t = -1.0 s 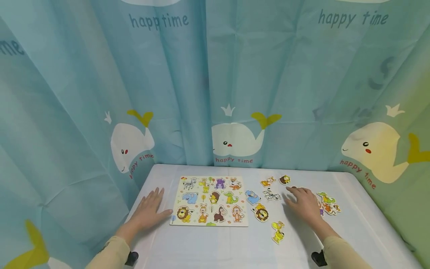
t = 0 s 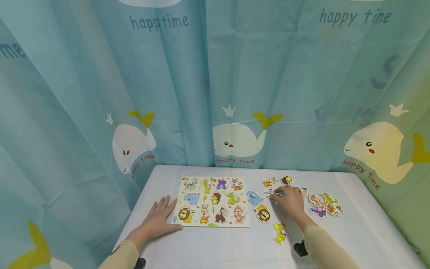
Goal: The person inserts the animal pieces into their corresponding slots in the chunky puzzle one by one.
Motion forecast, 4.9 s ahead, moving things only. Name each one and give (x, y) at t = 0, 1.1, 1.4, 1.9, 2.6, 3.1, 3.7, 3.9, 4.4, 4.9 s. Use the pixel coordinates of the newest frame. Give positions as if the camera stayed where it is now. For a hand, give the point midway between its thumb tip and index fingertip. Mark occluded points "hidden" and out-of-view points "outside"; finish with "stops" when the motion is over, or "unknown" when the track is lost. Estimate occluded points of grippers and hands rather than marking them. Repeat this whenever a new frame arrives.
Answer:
zebra puzzle piece: (271, 194) (270, 194) (270, 194) (260, 188) (230, 183) (212, 184) (199, 184) (197, 184) (190, 187) (189, 186)
right hand: (274, 196) (274, 197) (274, 196) (264, 188) (232, 183) (215, 184) (202, 184) (199, 184) (193, 186) (190, 186)

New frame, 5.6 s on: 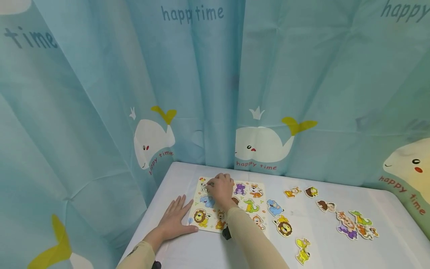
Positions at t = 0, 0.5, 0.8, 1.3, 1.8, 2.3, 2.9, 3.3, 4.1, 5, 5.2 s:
right hand: (207, 186) (207, 186) (214, 181) (239, 179) (281, 191) (317, 201) (329, 216) (316, 234) (307, 250) (307, 254) (307, 254)

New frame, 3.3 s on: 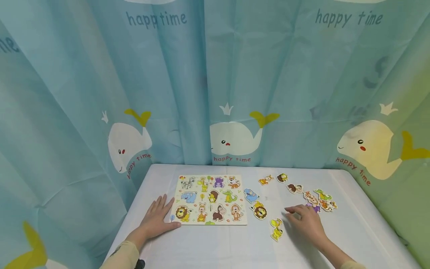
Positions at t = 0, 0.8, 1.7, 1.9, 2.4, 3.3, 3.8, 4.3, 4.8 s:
right hand: (287, 213) (280, 228) stops

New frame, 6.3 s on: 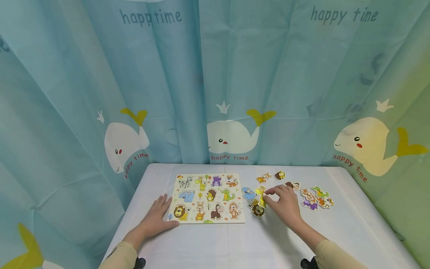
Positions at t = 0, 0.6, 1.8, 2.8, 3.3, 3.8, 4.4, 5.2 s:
yellow giraffe puzzle piece: (261, 196) (241, 183) (216, 178) (205, 180) (203, 182) stops
right hand: (265, 197) (244, 183) (219, 178) (209, 179) (207, 181) (206, 183) (204, 183) (202, 183)

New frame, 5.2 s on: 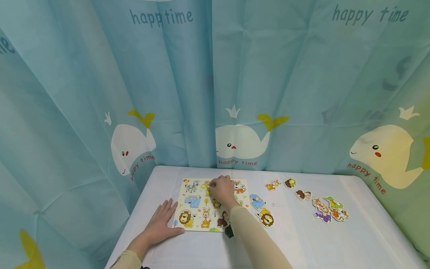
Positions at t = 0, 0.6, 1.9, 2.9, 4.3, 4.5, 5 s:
right hand: (209, 188) (209, 189) (239, 184) (280, 200) (324, 215) (324, 216) (327, 219)

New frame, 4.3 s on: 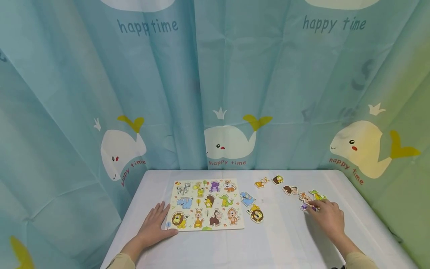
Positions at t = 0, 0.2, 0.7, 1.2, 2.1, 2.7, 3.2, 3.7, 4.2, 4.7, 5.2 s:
purple hippo puzzle piece: (307, 207) (306, 207) (306, 207) (305, 206) (302, 212) (301, 210) (301, 210) (300, 210) (290, 201) (270, 194) (254, 189)
right hand: (309, 207) (310, 208) (312, 211) (312, 211) (307, 213) (305, 213) (305, 214) (304, 213) (293, 203) (273, 195) (256, 191)

